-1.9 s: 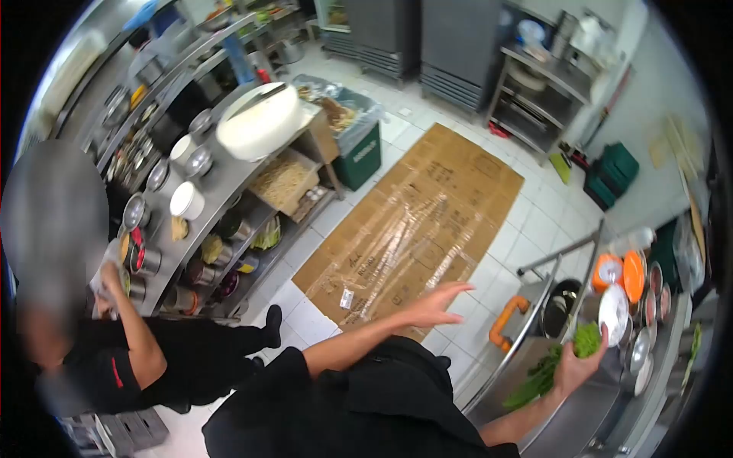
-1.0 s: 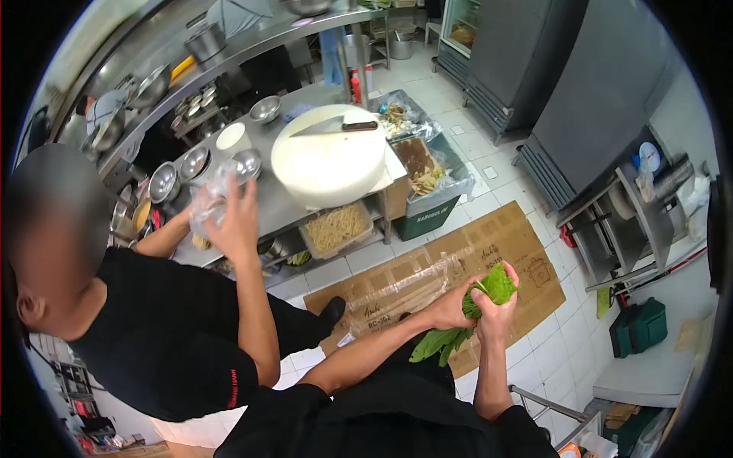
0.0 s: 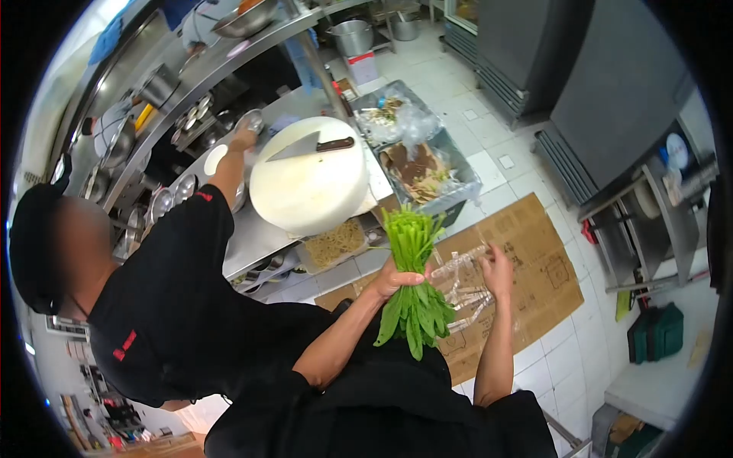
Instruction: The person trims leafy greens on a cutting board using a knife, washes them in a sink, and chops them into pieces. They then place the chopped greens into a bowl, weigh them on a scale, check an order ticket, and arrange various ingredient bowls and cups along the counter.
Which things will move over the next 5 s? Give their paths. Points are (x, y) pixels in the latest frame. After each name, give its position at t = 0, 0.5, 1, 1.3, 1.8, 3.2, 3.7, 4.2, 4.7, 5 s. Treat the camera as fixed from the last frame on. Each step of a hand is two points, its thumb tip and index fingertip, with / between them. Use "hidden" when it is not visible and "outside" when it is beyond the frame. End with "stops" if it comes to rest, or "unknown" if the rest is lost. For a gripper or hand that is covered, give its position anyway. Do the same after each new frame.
bunch of leafy greens: (411, 278) (316, 224) (254, 165) (275, 160) (272, 163) (270, 173) (267, 165) (273, 170) (270, 167) (270, 163)
wide chef's knife with dark handle: (309, 147) (303, 148) (363, 134) (387, 153) (322, 148) (321, 136) (299, 156) (291, 163) (307, 149) (291, 188)
left hand: (423, 280)/(428, 262) (330, 224)/(333, 212) (279, 162)/(268, 144) (305, 167)/(282, 138) (302, 181)/(278, 156) (296, 172)/(278, 156) (278, 184)/(255, 168) (288, 193)/(267, 175) (283, 185)/(257, 167) (270, 201)/(253, 186)
right hand: (480, 257)/(490, 241) (336, 146)/(329, 140) (388, 140)/(379, 126) (404, 163)/(400, 153) (335, 153)/(338, 148) (319, 141)/(322, 140) (306, 156)/(306, 154) (289, 157)/(297, 157) (302, 156)/(307, 152) (299, 194)/(302, 189)

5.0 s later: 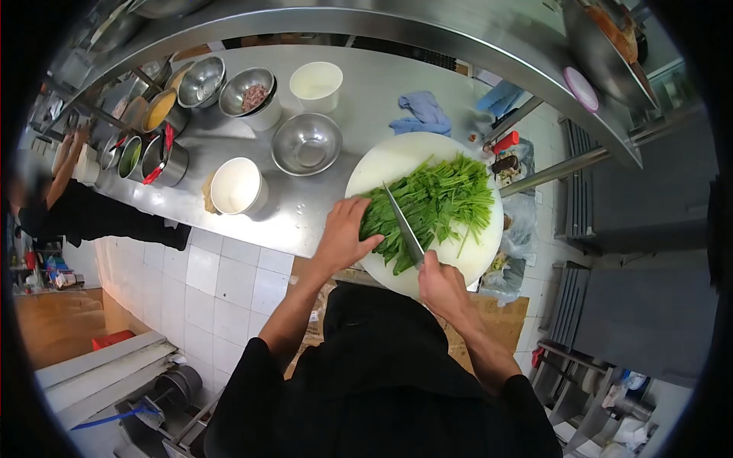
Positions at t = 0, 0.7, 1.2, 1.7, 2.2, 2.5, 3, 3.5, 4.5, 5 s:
bunch of leafy greens: (424, 208) (426, 205) (434, 209) (434, 203) (454, 202) (454, 202) (454, 202) (456, 202) (464, 194) (471, 198)
wide chef's knife with dark handle: (408, 232) (409, 214) (451, 230) (426, 228) (486, 229) (458, 214) (487, 286) (439, 270) (474, 304) (451, 259)
left hand: (379, 239)/(368, 197) (380, 245)/(376, 225) (387, 256)/(378, 237) (340, 205)/(327, 194) (328, 171)/(320, 159) (424, 244)/(433, 235) (435, 200)/(427, 165) (429, 251)/(414, 201) (394, 166)/(375, 125) (452, 224)/(450, 186)
right hand: (424, 270)/(430, 265) (419, 236)/(428, 232) (463, 262)/(467, 251) (446, 264)/(445, 246) (492, 250)/(488, 241) (465, 243)/(465, 230) (509, 292)/(507, 296) (454, 262)/(457, 262) (492, 310)/(492, 316) (468, 257)/(471, 262)

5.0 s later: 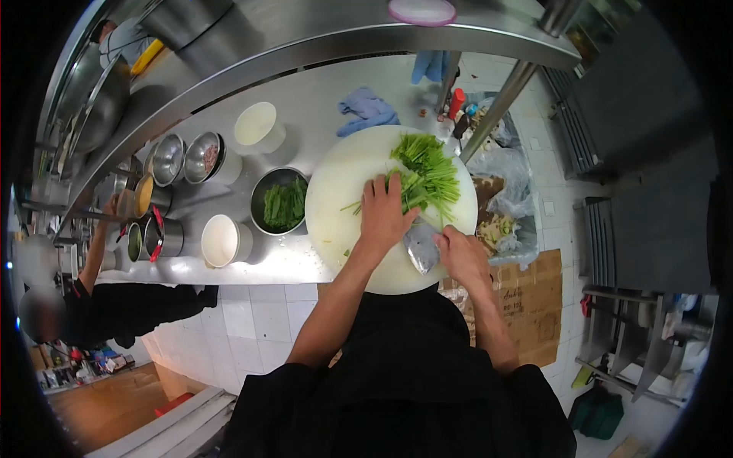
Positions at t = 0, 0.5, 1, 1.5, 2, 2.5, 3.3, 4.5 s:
bunch of leafy greens: (421, 177) (277, 189) (286, 200) (281, 207) (275, 201) stops
wide chef's knife with dark handle: (423, 245) (323, 214) (413, 210) (473, 264) (464, 257) (459, 271) (435, 239) (448, 222)
left hand: (414, 210)/(394, 174) (301, 193)/(273, 174) (296, 206)/(275, 190) (282, 195)/(269, 192) (286, 229)/(278, 229) (412, 148)/(391, 130) (419, 223)/(412, 192) (266, 170)/(254, 168)
right hand: (439, 238)/(447, 241) (332, 201)/(343, 199) (434, 206)/(444, 202) (494, 272)/(498, 276) (488, 264)/(490, 268) (478, 279)/(480, 280) (445, 229)/(452, 231) (469, 250)/(459, 233)

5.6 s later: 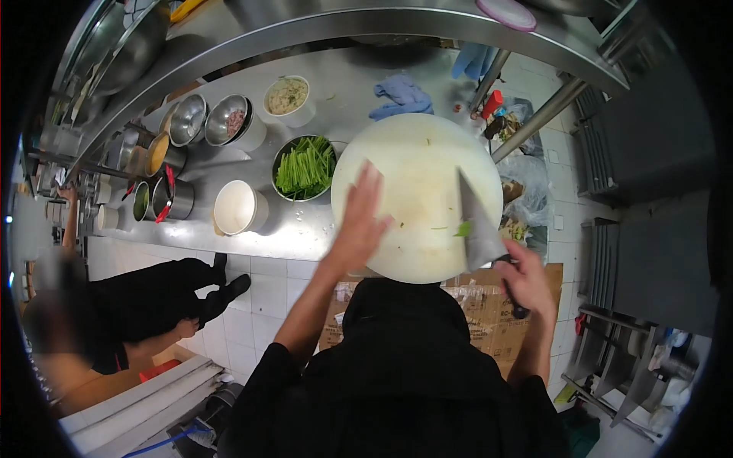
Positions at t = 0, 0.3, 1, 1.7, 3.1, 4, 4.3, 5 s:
bunch of leafy greens: (305, 167) (305, 167) (305, 167) (305, 167) (305, 167) (303, 168) (296, 164) (320, 414)
wide chef's knife with dark handle: (482, 236) (401, 240) (445, 218) (555, 256) (585, 276) (424, 173) (425, 173) (410, 392)
round stainless steel bowl: (305, 168) (305, 168) (305, 168) (305, 168) (305, 168) (297, 170) (289, 167) (319, 431)
left hand: (387, 221)/(377, 178) (310, 187)/(311, 152) (317, 214)/(323, 198) (481, 296)/(498, 276) (564, 276)/(581, 240) (303, 191)/(312, 197) (287, 193)/(297, 195) (328, 418)/(333, 412)
right hand: (498, 266)/(491, 244) (430, 259)/(423, 245) (464, 247)/(466, 232) (559, 276)/(554, 266) (589, 319)/(592, 299) (455, 213)/(449, 199) (452, 215)/(448, 197) (303, 404)/(293, 408)

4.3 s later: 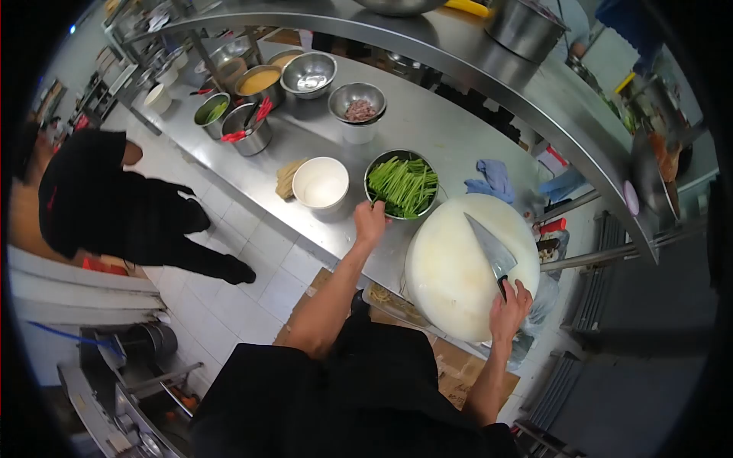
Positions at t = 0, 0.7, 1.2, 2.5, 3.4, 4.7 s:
bunch of leafy greens: (402, 184) (305, 432) outside outside outside (376, 437)
round stainless steel bowl: (402, 184) (306, 428) outside outside outside (376, 421)
left hand: (379, 203)/(384, 209) (300, 421)/(306, 417) outside outside outside (349, 422)/(348, 419)
right hand: (502, 295)/(507, 281) (313, 403)/(300, 403) (288, 428)/(285, 428) (343, 415)/(342, 414) outside (407, 421)/(405, 413)

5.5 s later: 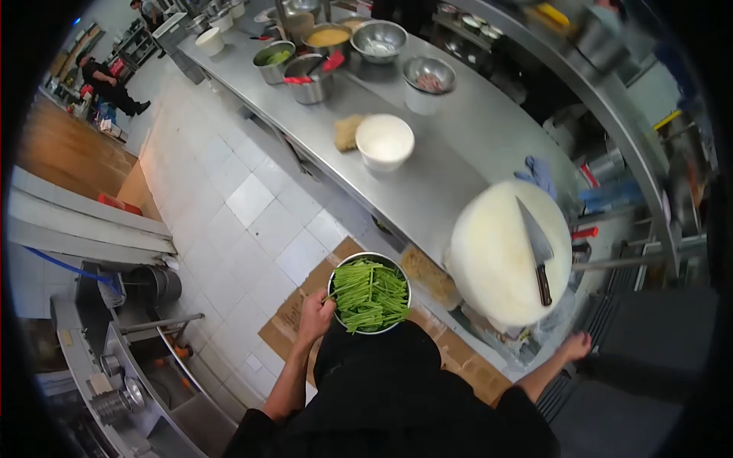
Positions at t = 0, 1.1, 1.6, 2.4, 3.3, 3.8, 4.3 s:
bunch of leafy greens: (370, 294) (458, 49) (438, 62) (436, 73) (436, 73) (436, 73) (433, 68)
round stainless steel bowl: (369, 294) (459, 50) (440, 64) (436, 75) (436, 75) (437, 76) (433, 70)
left hand: (331, 300)/(331, 303) (273, 118)/(283, 122) (261, 136)/(268, 140) (245, 266)/(247, 270) (259, 287)/(262, 292) (256, 275)/(260, 279) (259, 273)/(262, 277)
right hand: (581, 331)/(584, 330) (490, 68)/(488, 75) (457, 80)/(454, 80) (431, 133)/(430, 135) (464, 76)/(470, 79) (461, 82)/(466, 85) (478, 59)/(475, 60)

